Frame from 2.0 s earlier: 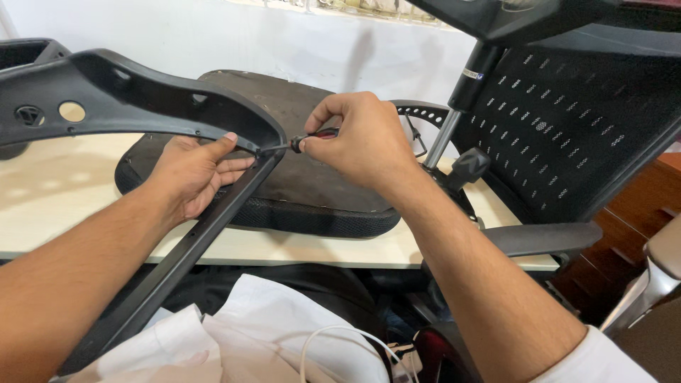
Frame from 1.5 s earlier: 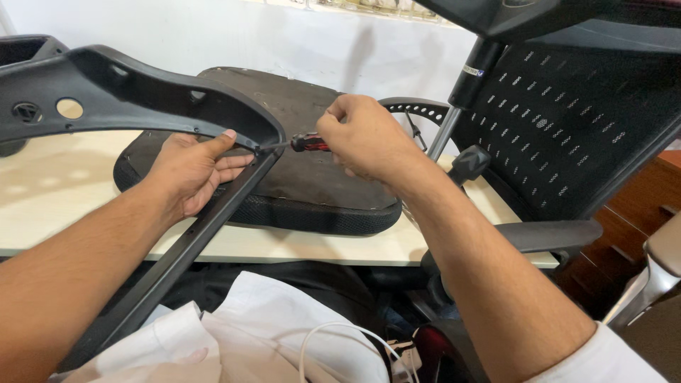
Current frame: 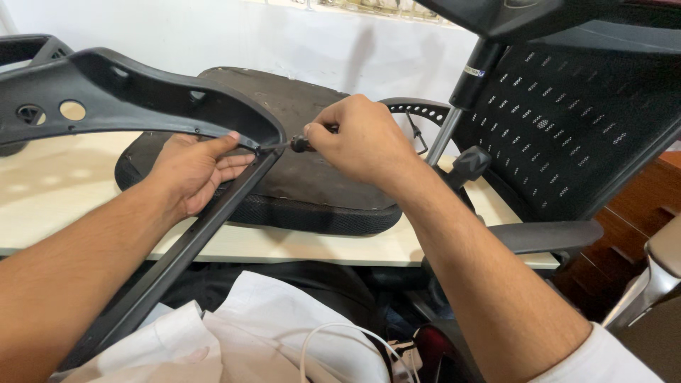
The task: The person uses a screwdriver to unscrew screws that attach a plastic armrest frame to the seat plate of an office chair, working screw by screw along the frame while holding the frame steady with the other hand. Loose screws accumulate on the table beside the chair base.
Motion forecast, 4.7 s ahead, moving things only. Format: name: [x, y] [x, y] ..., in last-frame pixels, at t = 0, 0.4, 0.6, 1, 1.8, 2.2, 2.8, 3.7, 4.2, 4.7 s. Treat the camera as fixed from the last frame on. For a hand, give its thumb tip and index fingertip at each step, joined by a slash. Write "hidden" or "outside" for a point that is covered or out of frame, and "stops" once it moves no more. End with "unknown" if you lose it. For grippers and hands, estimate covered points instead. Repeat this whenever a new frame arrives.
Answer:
red and black screwdriver: [301, 144] [315, 136] [299, 143] [303, 133] [291, 136] [287, 134] [296, 134] [305, 118] [297, 125] [308, 124]
right hand: [314, 132]/[318, 143] [296, 134]/[306, 140] [306, 124]/[320, 146] [292, 136]/[294, 137] [289, 112]/[308, 128] [303, 118]/[309, 119] [305, 121]/[321, 132] [282, 122]/[301, 119] [286, 133]/[292, 123] [301, 134]/[317, 132]

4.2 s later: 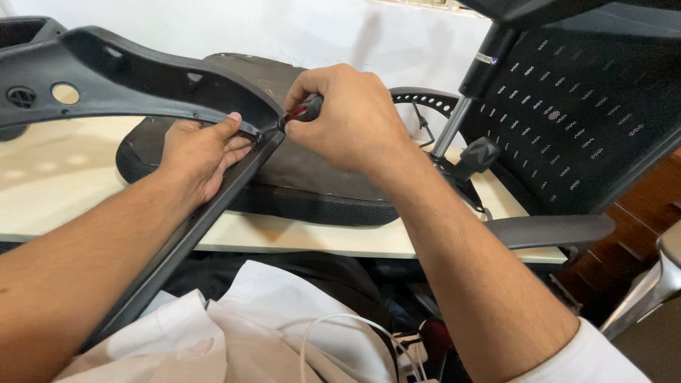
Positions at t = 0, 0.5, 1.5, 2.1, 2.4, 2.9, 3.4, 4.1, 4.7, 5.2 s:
red and black screwdriver: [299, 113] [310, 112] [300, 125] [300, 128] [300, 127] [301, 126] [300, 127] [298, 130] [295, 121] [306, 111]
right hand: [287, 122]/[294, 111] [303, 123]/[319, 120] [304, 96]/[323, 140] [301, 107]/[314, 121] [312, 125]/[316, 118] [308, 114]/[327, 129] [305, 105]/[321, 138] [306, 104]/[315, 122] [298, 84]/[310, 120] [288, 116]/[304, 105]

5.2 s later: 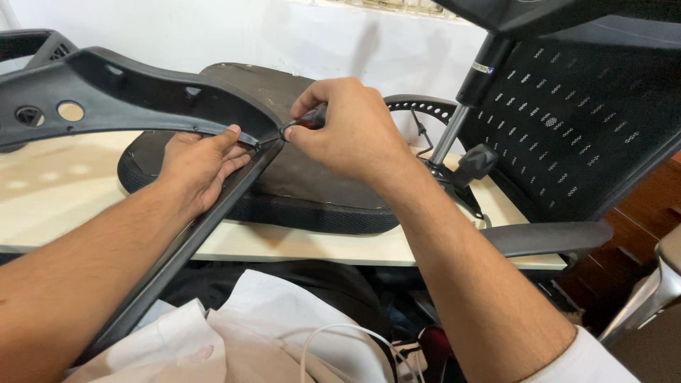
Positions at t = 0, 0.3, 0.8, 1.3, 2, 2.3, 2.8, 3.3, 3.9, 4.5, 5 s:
red and black screwdriver: [302, 122] [296, 136] [301, 132] [293, 138] [299, 134] [303, 128] [293, 138] stops
right hand: [284, 128]/[300, 117] [304, 116]/[318, 141] [305, 102]/[323, 138] [294, 120]/[317, 134] [303, 103]/[321, 145] [301, 138]/[307, 129] [300, 136]/[311, 128] [312, 111]/[327, 136] [306, 121]/[324, 144] [303, 131]/[318, 132] [303, 113]/[319, 141]

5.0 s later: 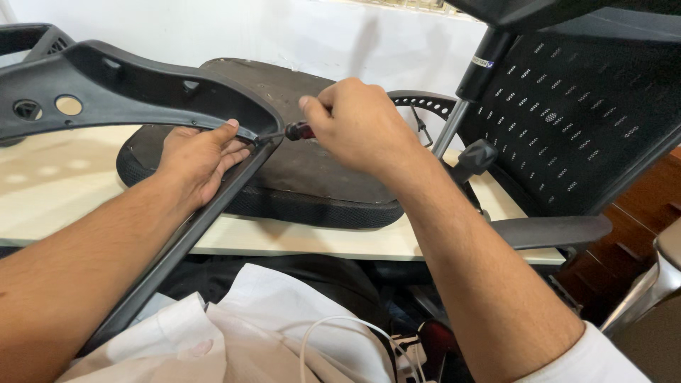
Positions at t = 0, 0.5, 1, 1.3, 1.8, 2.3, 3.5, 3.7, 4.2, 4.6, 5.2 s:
red and black screwdriver: [299, 131] [295, 134] [290, 129] [310, 119] [303, 118] [291, 129] [289, 135] [306, 124] [292, 130] [307, 111] [300, 110]
right hand: [304, 105]/[320, 134] [293, 117]/[316, 131] [304, 120]/[313, 119] [286, 119]/[302, 122] [298, 127]/[301, 115] [298, 111]/[310, 122] [275, 120]/[302, 130] [289, 130]/[298, 129] [291, 102]/[315, 130] [290, 111]/[295, 103] [275, 109]/[290, 92]

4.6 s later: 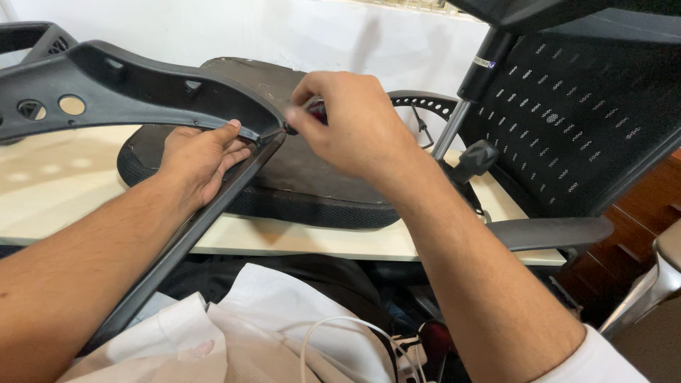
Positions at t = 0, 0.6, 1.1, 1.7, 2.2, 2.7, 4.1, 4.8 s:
red and black screwdriver: [309, 112] [301, 110] [302, 109] [307, 116] [294, 130] [290, 132] [293, 102] [289, 101]
right hand: [291, 111]/[297, 103] [276, 109]/[292, 92] [290, 120]/[296, 98] [294, 122]/[308, 115] [301, 104]/[318, 126] [285, 111]/[314, 138] [279, 100]/[276, 72] [299, 91]/[281, 66]

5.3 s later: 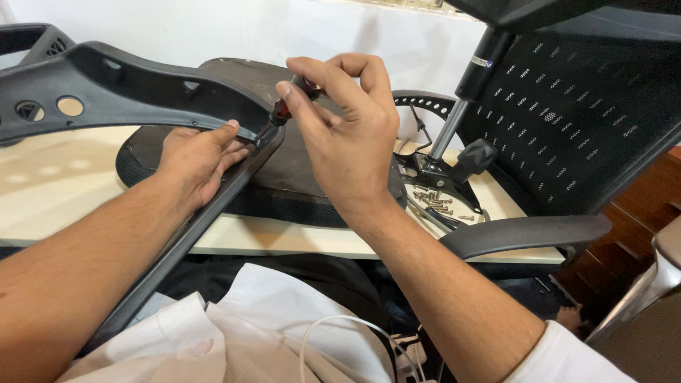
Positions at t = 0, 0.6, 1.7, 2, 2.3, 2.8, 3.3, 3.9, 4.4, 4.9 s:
red and black screwdriver: [283, 107] [273, 110] [269, 112] [275, 101] [268, 117] [275, 112] [274, 107] [272, 110] [269, 111] [275, 105]
right hand: [282, 86]/[285, 59] [278, 93]/[280, 68] [273, 99]/[276, 76] [285, 90]/[279, 47] [266, 100]/[270, 83] [279, 96]/[282, 76] [270, 98]/[274, 69] [275, 95]/[277, 74] [275, 98]/[274, 74] [274, 98]/[278, 69]

